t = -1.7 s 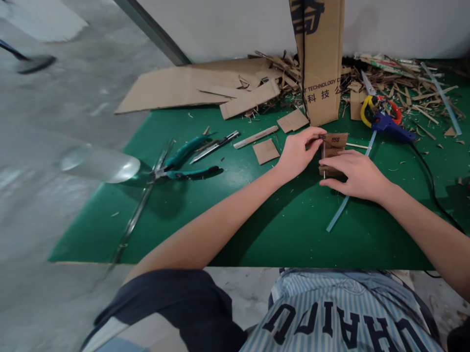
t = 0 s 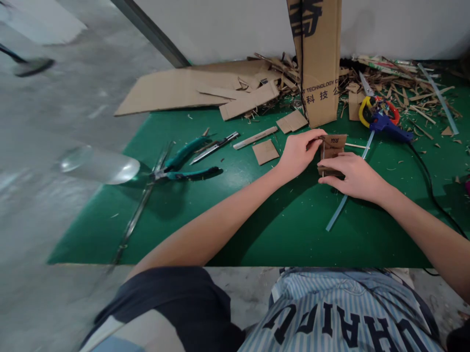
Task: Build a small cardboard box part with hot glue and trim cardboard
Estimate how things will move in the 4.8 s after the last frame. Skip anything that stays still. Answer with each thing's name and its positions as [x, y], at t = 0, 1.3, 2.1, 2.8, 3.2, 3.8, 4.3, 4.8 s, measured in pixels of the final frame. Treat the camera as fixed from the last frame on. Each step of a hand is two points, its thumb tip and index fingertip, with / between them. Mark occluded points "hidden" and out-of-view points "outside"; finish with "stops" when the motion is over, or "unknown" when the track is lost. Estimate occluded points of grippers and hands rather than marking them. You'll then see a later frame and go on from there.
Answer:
small cardboard box part with wooden stick: [332, 154] [330, 167] [328, 167] [333, 152] [323, 145] [319, 145] [324, 149] [323, 150]
left hand: [318, 141]/[327, 137] [320, 142]/[330, 141] [319, 142]/[331, 140] [315, 140]/[322, 136] [310, 142]/[315, 135] [314, 155]/[309, 137] [321, 168]/[316, 130] [321, 168]/[316, 136]
right hand: [319, 180]/[317, 174] [329, 153]/[324, 159] [322, 149]/[326, 162] [337, 136]/[330, 142] [324, 154]/[330, 161] [332, 150]/[325, 150] [327, 156]/[325, 160] [325, 154]/[324, 161]

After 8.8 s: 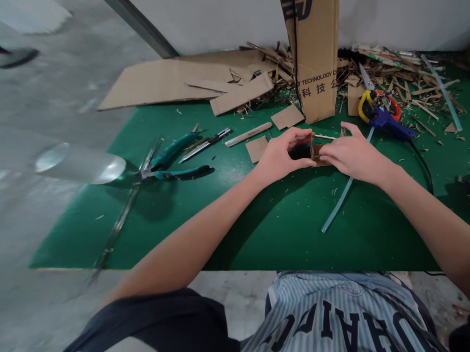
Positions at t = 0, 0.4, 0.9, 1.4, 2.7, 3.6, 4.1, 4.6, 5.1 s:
small cardboard box part with wooden stick: [319, 150] [320, 150] [321, 151] [320, 151] [319, 150] [327, 151] [329, 152] [329, 152] [315, 132]
left hand: [319, 168]/[313, 135] [318, 167]/[313, 135] [319, 167]/[314, 135] [319, 167]/[313, 134] [320, 167]/[315, 135] [317, 163]/[320, 143] [320, 170]/[320, 145] [320, 170]/[321, 145] [327, 148]/[322, 111]
right hand: [323, 155]/[322, 162] [326, 154]/[326, 161] [325, 154]/[325, 161] [328, 152]/[325, 162] [322, 154]/[324, 162] [350, 158]/[349, 156] [351, 153]/[349, 157] [351, 148]/[356, 161] [351, 148]/[342, 124]

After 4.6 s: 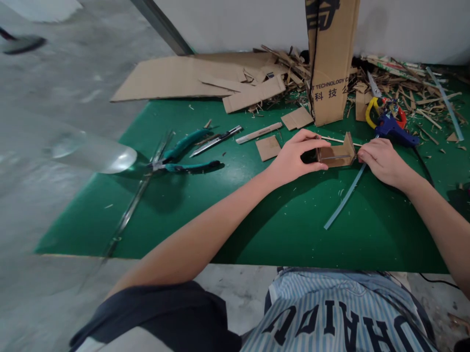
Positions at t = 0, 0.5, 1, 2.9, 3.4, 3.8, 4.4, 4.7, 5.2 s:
small cardboard box part with wooden stick: [338, 154] [330, 134] [334, 139] [344, 137] stops
left hand: [329, 171]/[330, 147] [341, 150]/[337, 115] [349, 147]/[348, 127] [347, 132]/[350, 122] [345, 133]/[352, 124] [351, 133]/[352, 125] [350, 128]/[351, 122] [350, 129]/[355, 125] [349, 130]/[355, 125]
right hand: [358, 151]/[362, 164] [360, 151]/[353, 128] [335, 156]/[330, 159] [353, 124]/[355, 143] [352, 125]/[356, 143] [355, 117]/[349, 143] [353, 111]/[345, 134] stops

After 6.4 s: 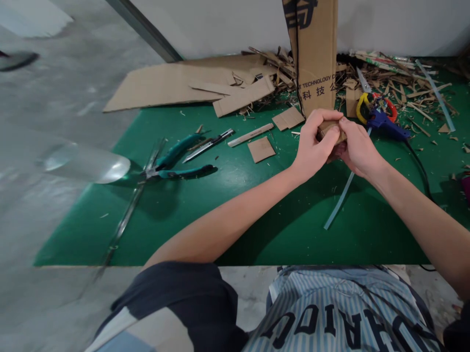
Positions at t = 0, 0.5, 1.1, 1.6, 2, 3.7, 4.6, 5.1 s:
right hand: [338, 104]/[334, 131] [350, 104]/[333, 126] [353, 103]/[332, 126] [355, 103]/[338, 127] [355, 105]/[338, 127] [337, 107]/[335, 134] stops

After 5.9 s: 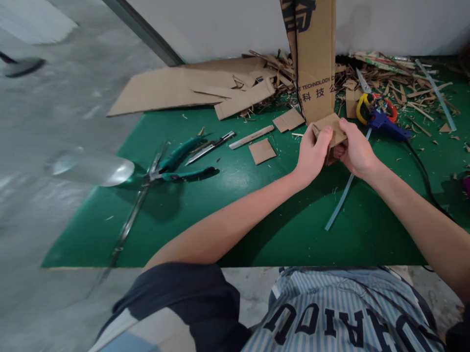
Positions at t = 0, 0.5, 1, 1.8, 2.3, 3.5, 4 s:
small cardboard box part with wooden stick: [330, 135] [330, 136] [330, 136] [330, 137] [324, 130] [350, 129] [339, 126]
left hand: [331, 121]/[330, 128] [332, 126]/[332, 129] [330, 126]/[332, 128] [329, 126]/[331, 129] [312, 110]/[319, 124] [322, 124]/[332, 123] [336, 140]/[334, 116]

